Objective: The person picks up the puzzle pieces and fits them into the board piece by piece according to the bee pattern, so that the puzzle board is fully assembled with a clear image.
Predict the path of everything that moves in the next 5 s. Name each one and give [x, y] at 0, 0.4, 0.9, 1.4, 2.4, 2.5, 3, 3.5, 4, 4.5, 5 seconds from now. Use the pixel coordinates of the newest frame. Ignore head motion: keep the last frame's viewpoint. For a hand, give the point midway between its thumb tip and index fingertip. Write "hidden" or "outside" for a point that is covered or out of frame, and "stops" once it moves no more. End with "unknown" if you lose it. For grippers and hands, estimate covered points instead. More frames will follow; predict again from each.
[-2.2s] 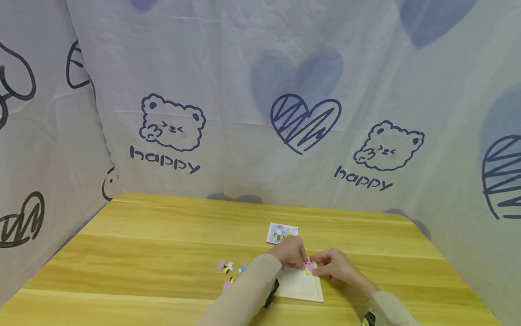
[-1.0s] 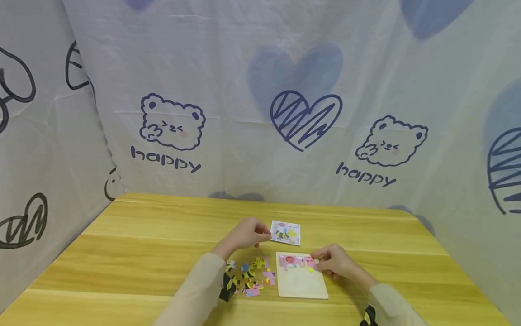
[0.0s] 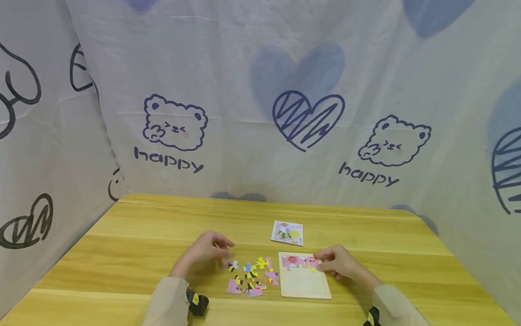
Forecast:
pink puzzle piece with white wing and bee stripes: [231, 265] [231, 265] [232, 266] [232, 266] [229, 259] [229, 258] [244, 256] [267, 257] [285, 267] [290, 271] [292, 272]
left hand: [232, 245] [230, 250] [229, 257] [229, 259] [227, 249] [227, 248] [240, 244] [261, 246] [278, 255] [283, 260] [283, 264]

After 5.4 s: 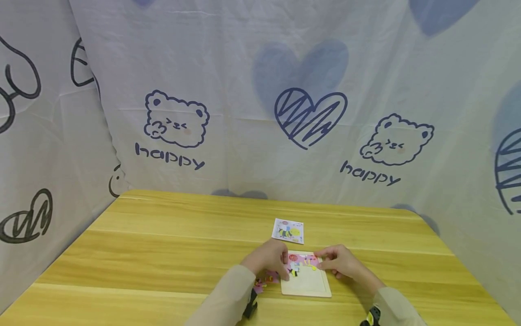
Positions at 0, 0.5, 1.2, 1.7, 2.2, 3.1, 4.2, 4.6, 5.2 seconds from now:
left hand: [283, 267] [283, 267] [283, 266] [287, 267] [286, 266] [268, 248] [250, 259] stops

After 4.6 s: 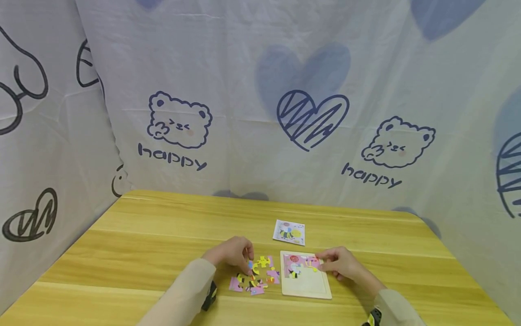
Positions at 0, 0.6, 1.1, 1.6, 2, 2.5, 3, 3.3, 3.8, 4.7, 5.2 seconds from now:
puzzle piece with blue wing and yellow-black stripes: [253, 268] [253, 265] [254, 261] [255, 259] [261, 258] [273, 258] [288, 262] [295, 265] [302, 268] [305, 269] [303, 272]
left hand: [250, 262] [250, 259] [251, 254] [254, 250] [259, 248] [271, 248] [284, 250] [291, 253] [299, 256] [299, 258] [296, 261]

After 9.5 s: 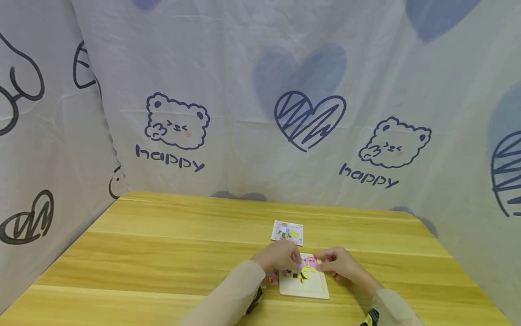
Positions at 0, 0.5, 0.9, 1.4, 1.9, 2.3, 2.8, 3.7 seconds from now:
left hand: [297, 263] [291, 251] [278, 246] [265, 249] [260, 255] [260, 256] [260, 256] [261, 246]

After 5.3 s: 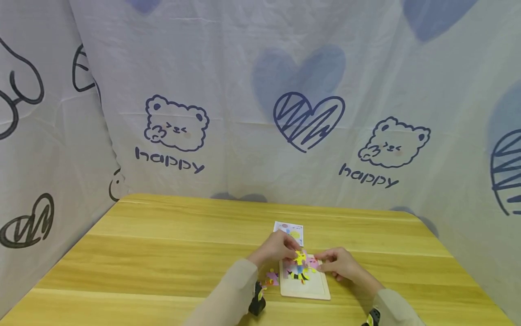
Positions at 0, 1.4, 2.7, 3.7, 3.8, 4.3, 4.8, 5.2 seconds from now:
yellow and pink bee face puzzle piece: [302, 258] [312, 275] stops
left hand: [295, 249] [305, 263] [305, 270] stops

